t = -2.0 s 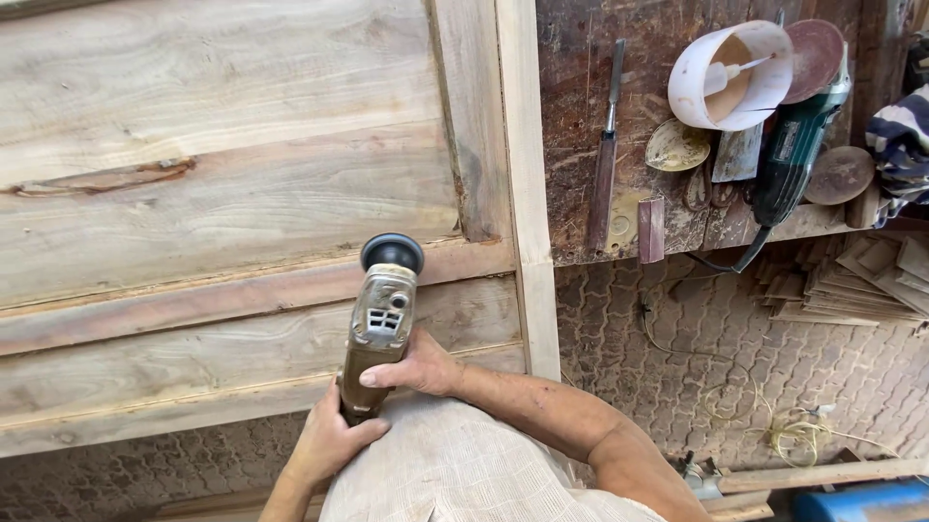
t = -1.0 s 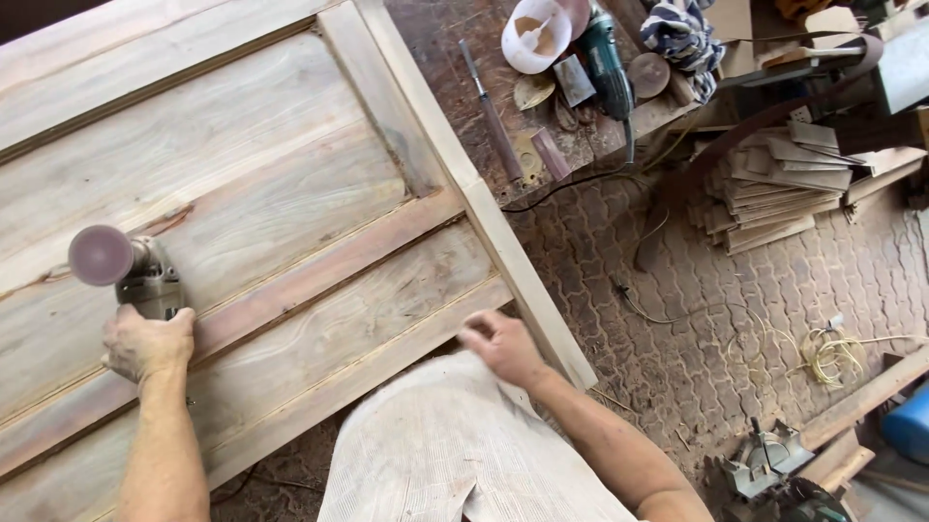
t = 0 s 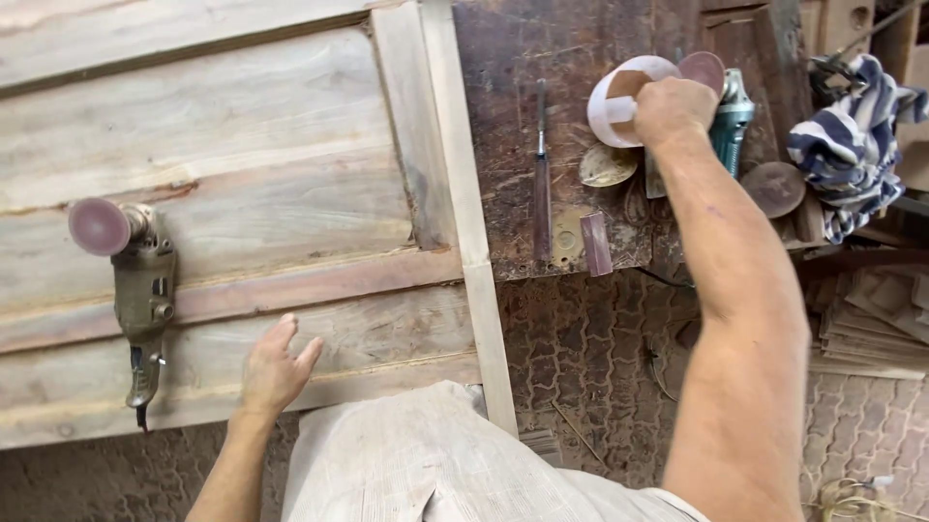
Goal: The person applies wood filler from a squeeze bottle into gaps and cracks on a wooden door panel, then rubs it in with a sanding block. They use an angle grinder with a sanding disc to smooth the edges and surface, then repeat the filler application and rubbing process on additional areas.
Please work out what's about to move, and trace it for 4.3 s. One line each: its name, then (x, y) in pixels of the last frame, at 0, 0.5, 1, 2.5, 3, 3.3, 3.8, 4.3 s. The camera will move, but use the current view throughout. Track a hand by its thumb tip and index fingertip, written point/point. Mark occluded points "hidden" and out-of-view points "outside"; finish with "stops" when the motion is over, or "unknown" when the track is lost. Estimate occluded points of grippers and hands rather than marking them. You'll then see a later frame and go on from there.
small white squeeze bottle: (620, 109) (503, 285) outside (210, 336) stops
left hand: (319, 343)/(293, 318) (455, 396)/(452, 367) outside/(343, 515) (249, 365)/(208, 358) (315, 423)/(307, 419) (309, 410)/(300, 407) (318, 400)/(313, 397) (319, 400)/(312, 393)
right hand: (638, 113)/(665, 114) (485, 379)/(492, 384) outside (605, 304)/(606, 296) (616, 140)/(616, 136) (594, 138)/(595, 144) (451, 232)/(451, 224) (600, 221)/(607, 232)

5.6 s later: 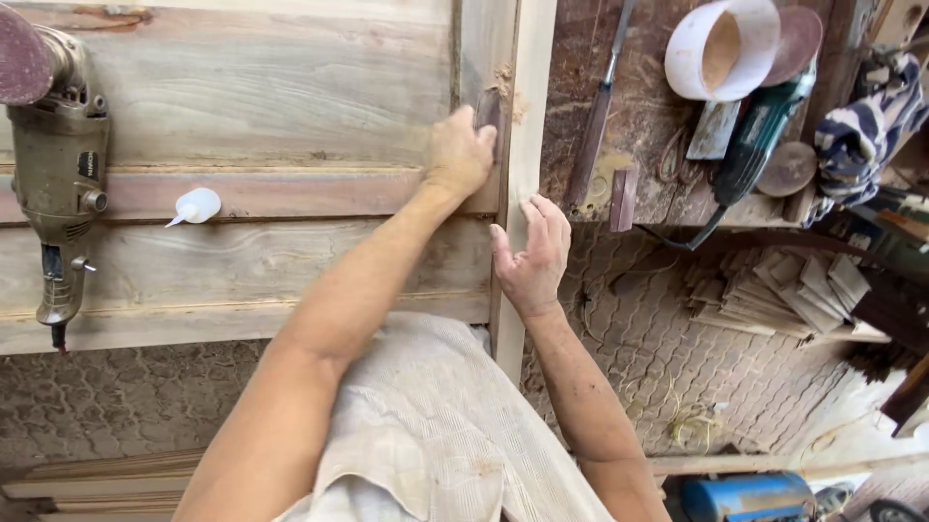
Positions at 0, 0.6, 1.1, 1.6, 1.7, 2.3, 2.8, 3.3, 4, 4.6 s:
folded sandpaper disc with yellowish backing: (488, 110) hidden hidden hidden outside hidden hidden hidden hidden (479, 179)
left hand: (492, 132)/(477, 136) (497, 39)/(500, 53) outside outside outside outside outside outside outside (475, 191)/(466, 199)
right hand: (492, 225)/(518, 202) (488, 219)/(531, 174) (482, 219)/(530, 174) (482, 209)/(531, 165) (480, 210)/(527, 164) (480, 201)/(529, 158) (477, 202)/(528, 159) (482, 208)/(530, 161) (486, 216)/(539, 170) (524, 211)/(570, 174)

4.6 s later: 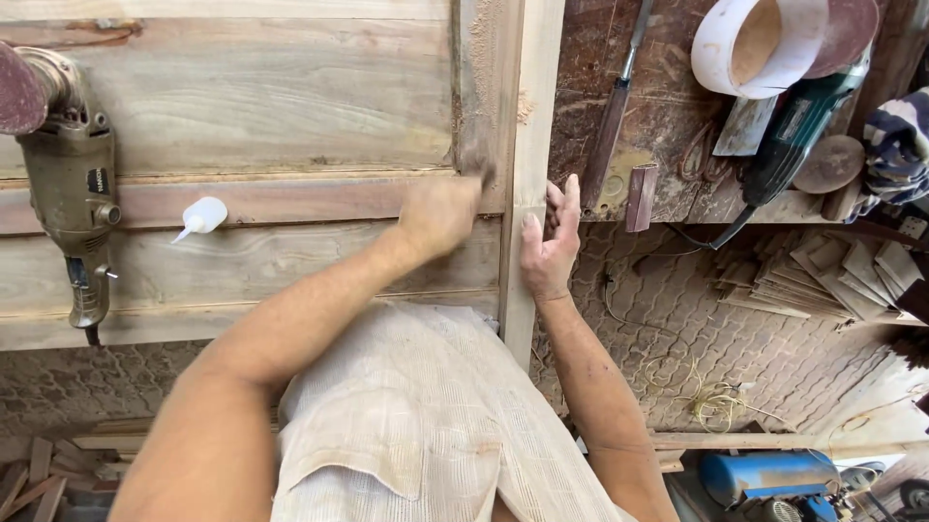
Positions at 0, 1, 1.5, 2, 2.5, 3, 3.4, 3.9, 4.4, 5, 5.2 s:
small white squeeze bottle: (205, 216) (205, 216) (205, 216) (205, 216) (205, 216) (205, 216) (205, 216) (205, 216) (246, 214) outside outside
folded sandpaper disc with yellowish backing: (483, 174) (488, 71) outside outside outside outside (360, 139) (446, 282) stops
left hand: (477, 191)/(468, 199) (470, 75)/(497, 18) outside unknown
right hand: (525, 214)/(573, 175) (529, 207)/(545, 181) (532, 205)/(546, 179) (530, 204)/(544, 175) (532, 203)/(546, 176) (540, 196)/(553, 177) (553, 200)/(566, 178) (494, 192)/(546, 129) (506, 197)/(566, 158) (531, 167)/(590, 134) (535, 163)/(593, 130)

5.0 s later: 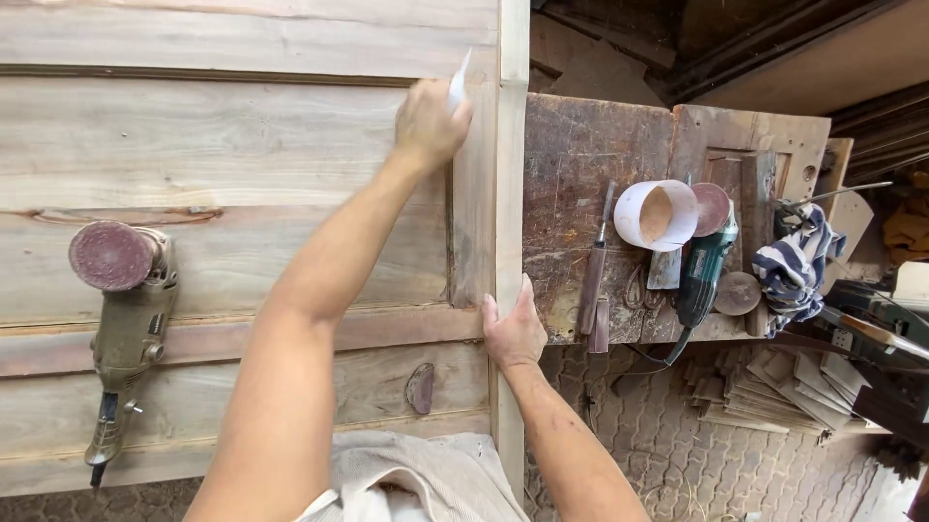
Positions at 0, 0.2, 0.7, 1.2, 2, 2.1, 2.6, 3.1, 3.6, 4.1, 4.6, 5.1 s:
small white squeeze bottle: (456, 93) (479, 35) (484, 35) (480, 152) (479, 344) (480, 352) (437, 381) (386, 381) (363, 259) (362, 242) (383, 253) (389, 269)
left hand: (455, 101)/(457, 117) (479, 50)/(480, 58) (491, 45)/(476, 52) (478, 163)/(475, 171) (482, 362)/(470, 359) (480, 373)/(467, 370) (427, 432)/(431, 404) (393, 434)/(390, 417) (394, 281)/(376, 268) (394, 237)/(382, 233) (387, 236)/(373, 229) (372, 245)/(363, 240)
right hand: (490, 299)/(530, 275) (493, 297)/(532, 273) (495, 298)/(532, 274) (501, 296)/(532, 275) (515, 308)/(518, 297) (515, 307)/(517, 296) (524, 298)/(528, 287) (490, 321)/(524, 288) (502, 308)/(530, 291) (667, 215)/(671, 211) (606, 134)/(603, 138) (314, 95)/(337, 23)

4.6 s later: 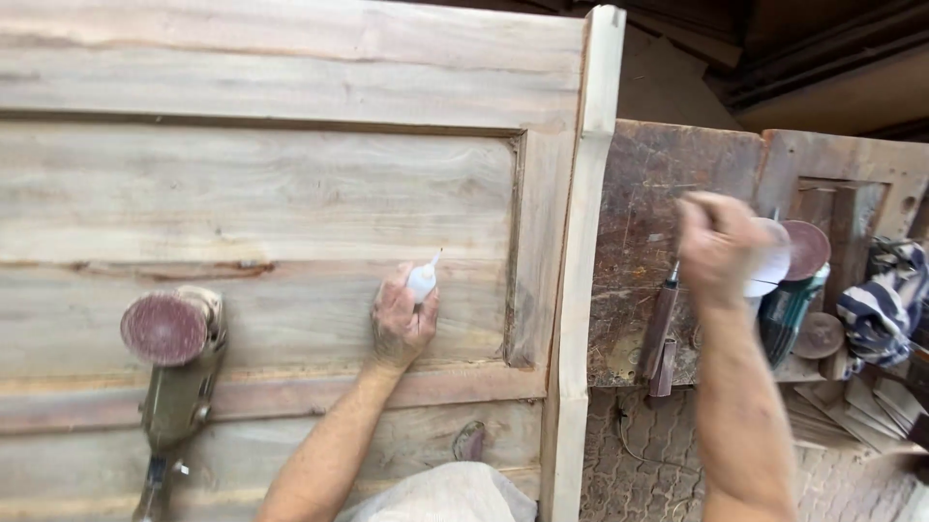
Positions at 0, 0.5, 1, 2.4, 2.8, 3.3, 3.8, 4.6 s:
small white squeeze bottle: (421, 281) (408, 289) (349, 302) (321, 319) (308, 320) (354, 212) (519, 111) (481, 107)
left hand: (436, 288)/(421, 281) (420, 296)/(409, 290) (366, 310)/(352, 299) (337, 328)/(316, 319) (330, 332)/(288, 318) (377, 217)/(359, 200) (524, 129)/(507, 128) (485, 124)/(472, 125)
right hand: (695, 196)/(691, 200) (360, 126)/(390, 44) (315, 134)/(349, 53) (375, 128)/(405, 49) (71, 143)/(65, 37) (446, 166)/(504, 88) (504, 228)/(563, 181) (503, 229)/(562, 183)

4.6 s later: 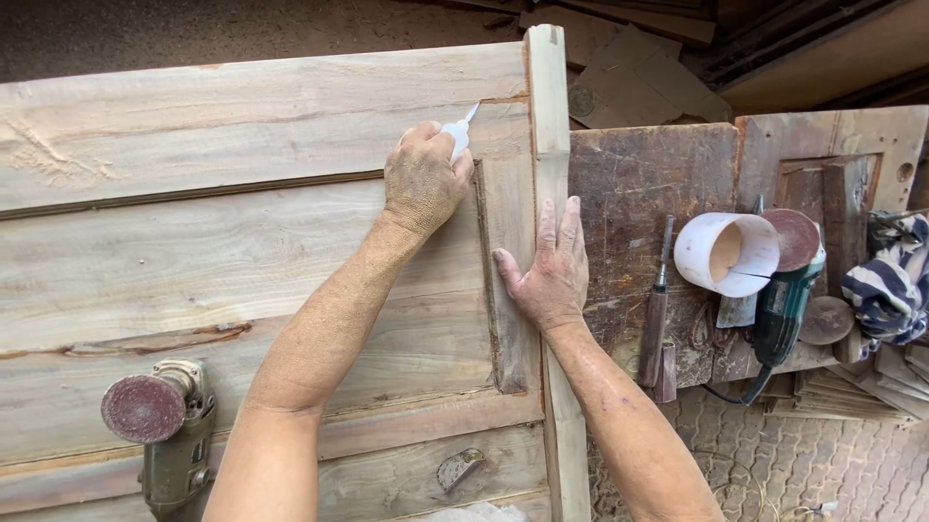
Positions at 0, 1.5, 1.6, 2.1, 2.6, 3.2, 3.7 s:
small white squeeze bottle: (454, 136) (231, 182) (210, 184) (155, 182) (142, 157) (397, 459) (444, 502)
left hand: (460, 153)/(448, 154) (246, 188)/(238, 199) (227, 189)/(221, 201) (171, 184)/(171, 200) (169, 163)/(172, 177) (408, 475)/(401, 442) outside/(448, 510)
right hand: (494, 254)/(547, 202) (486, 259)/(534, 206) (486, 259)/(533, 206) (489, 259)/(535, 207) (489, 243)/(540, 196) (513, 269)/(527, 246) outside/(486, 487)

